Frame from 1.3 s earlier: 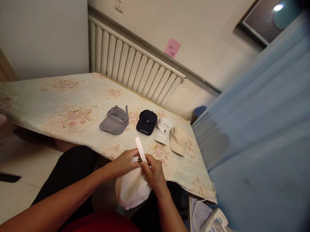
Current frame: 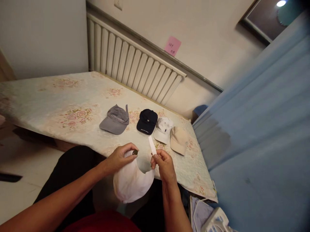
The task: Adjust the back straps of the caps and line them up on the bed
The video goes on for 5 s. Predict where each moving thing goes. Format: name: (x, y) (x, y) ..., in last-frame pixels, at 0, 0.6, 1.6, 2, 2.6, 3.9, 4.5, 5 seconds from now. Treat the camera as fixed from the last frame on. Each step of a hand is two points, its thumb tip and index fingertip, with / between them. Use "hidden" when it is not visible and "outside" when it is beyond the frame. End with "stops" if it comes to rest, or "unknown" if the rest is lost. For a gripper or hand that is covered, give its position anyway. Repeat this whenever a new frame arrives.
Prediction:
white baseball cap with CK logo: (132, 181) (137, 161) (130, 138) (126, 128) (125, 120) (125, 134) stops
left hand: (136, 155)/(138, 152) (141, 132)/(140, 131) (136, 117)/(137, 116) (127, 109)/(127, 108) (124, 107)/(124, 105) (128, 121)/(129, 120) stops
right hand: (154, 154)/(153, 156) (161, 134)/(161, 137) (151, 119)/(153, 122) (144, 104)/(146, 107) (144, 98)/(146, 101) (138, 125)/(140, 129) (137, 125)/(138, 129) (135, 124)/(136, 128)

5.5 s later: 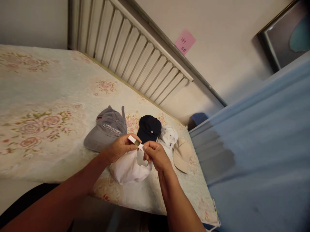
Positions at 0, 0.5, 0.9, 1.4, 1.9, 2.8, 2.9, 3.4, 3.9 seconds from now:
left hand: (139, 147)/(138, 143) (137, 149)/(140, 148) (136, 149)/(140, 146) (136, 146)/(138, 149) (135, 150)/(136, 148) (138, 155)/(137, 155) (137, 157)/(136, 157) (137, 159)/(137, 160) (136, 158)/(136, 160)
right hand: (143, 146)/(143, 151) (143, 148)/(144, 153) (143, 151)/(144, 156) (143, 152)/(145, 157) (149, 158)/(146, 156) (148, 160)/(147, 160) stops

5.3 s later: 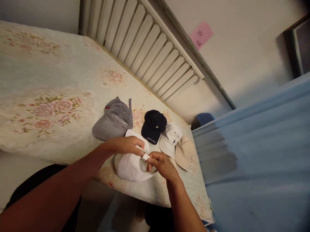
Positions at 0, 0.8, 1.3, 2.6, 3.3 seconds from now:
white baseball cap with CK logo: (133, 164) (133, 165) (145, 166) (143, 149) (147, 150)
left hand: (143, 154)/(139, 155) (144, 152)/(139, 153) (139, 155)/(143, 154) (138, 124)/(142, 126) (135, 127)/(140, 125)
right hand: (147, 159)/(147, 164) (141, 155)/(142, 164) (160, 158)/(162, 167) (162, 170)/(149, 160) (159, 166)/(155, 157)

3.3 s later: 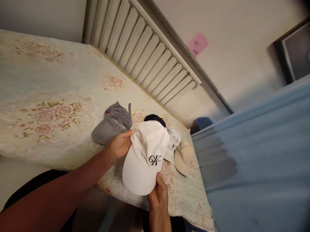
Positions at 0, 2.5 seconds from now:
white baseball cap with CK logo: (146, 155) (136, 153)
left hand: (134, 131)/(140, 129) (135, 129)/(149, 138)

